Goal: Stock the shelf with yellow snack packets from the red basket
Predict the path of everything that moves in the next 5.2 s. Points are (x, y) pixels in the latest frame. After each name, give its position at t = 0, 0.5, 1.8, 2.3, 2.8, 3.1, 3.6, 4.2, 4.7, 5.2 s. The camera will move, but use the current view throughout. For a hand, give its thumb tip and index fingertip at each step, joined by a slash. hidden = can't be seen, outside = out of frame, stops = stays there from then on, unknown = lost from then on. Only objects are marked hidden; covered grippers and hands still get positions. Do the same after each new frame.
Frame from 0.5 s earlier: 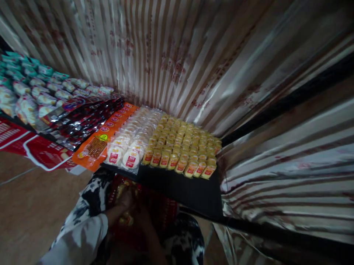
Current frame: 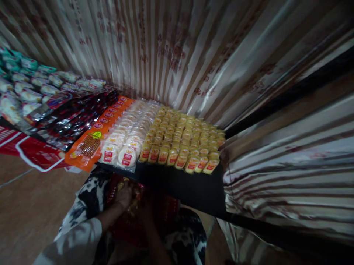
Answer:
yellow snack packet: hidden (144, 196) (233, 143) (222, 138) (223, 137) (221, 145) stops
yellow snack packet: hidden hidden hidden hidden hidden hidden hidden hidden (136, 212) (159, 219)
left hand: (131, 191)/(134, 186) (146, 201)/(142, 197) (245, 148)/(246, 140) (228, 144)/(227, 140) (234, 146)/(233, 139) (220, 191)/(229, 193) (126, 214)/(129, 209) unknown

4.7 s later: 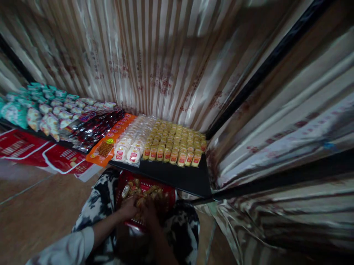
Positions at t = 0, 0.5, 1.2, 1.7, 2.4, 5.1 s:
yellow snack packet: (141, 202) (160, 197) (183, 178) (207, 145) (207, 143) (204, 147)
left hand: (137, 208)/(141, 199) (155, 201)/(158, 193) (184, 178)/(179, 172) (204, 144)/(206, 138) (207, 148)/(209, 146) unknown
right hand: (141, 199)/(140, 197) (164, 192)/(162, 185) (191, 183)/(189, 181) (196, 167)/(200, 160) (197, 169)/(200, 162) (145, 193)/(143, 192)

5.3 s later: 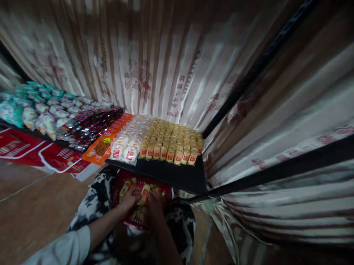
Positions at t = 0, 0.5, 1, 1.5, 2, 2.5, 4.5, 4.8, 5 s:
yellow snack packet: (144, 194) (153, 190) (181, 179) (203, 155) (203, 150) stops
left hand: (143, 196)/(142, 191) (152, 191)/(154, 188) (181, 175)/(179, 169) (204, 155)/(206, 148) (207, 151)/(210, 150) (204, 149)/(207, 150) unknown
right hand: (147, 192)/(145, 191) (160, 192)/(160, 185) (189, 182)/(185, 179) (204, 171)/(211, 165) (201, 165)/(202, 159) (201, 162)/(200, 155) unknown

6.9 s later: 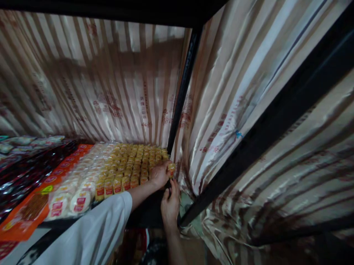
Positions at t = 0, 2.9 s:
red plastic basket: (133, 246) outside
right hand: (169, 189)/(170, 179) outside

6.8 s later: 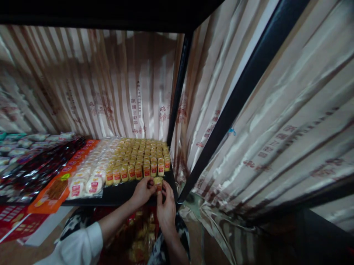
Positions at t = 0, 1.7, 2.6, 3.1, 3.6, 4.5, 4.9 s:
yellow snack packet: (158, 182) (167, 168) stops
yellow snack packet: hidden hidden hidden hidden (120, 236) (125, 221) (142, 198)
left hand: (156, 186)/(156, 183) (167, 180)/(172, 176) (113, 238)/(117, 240) unknown

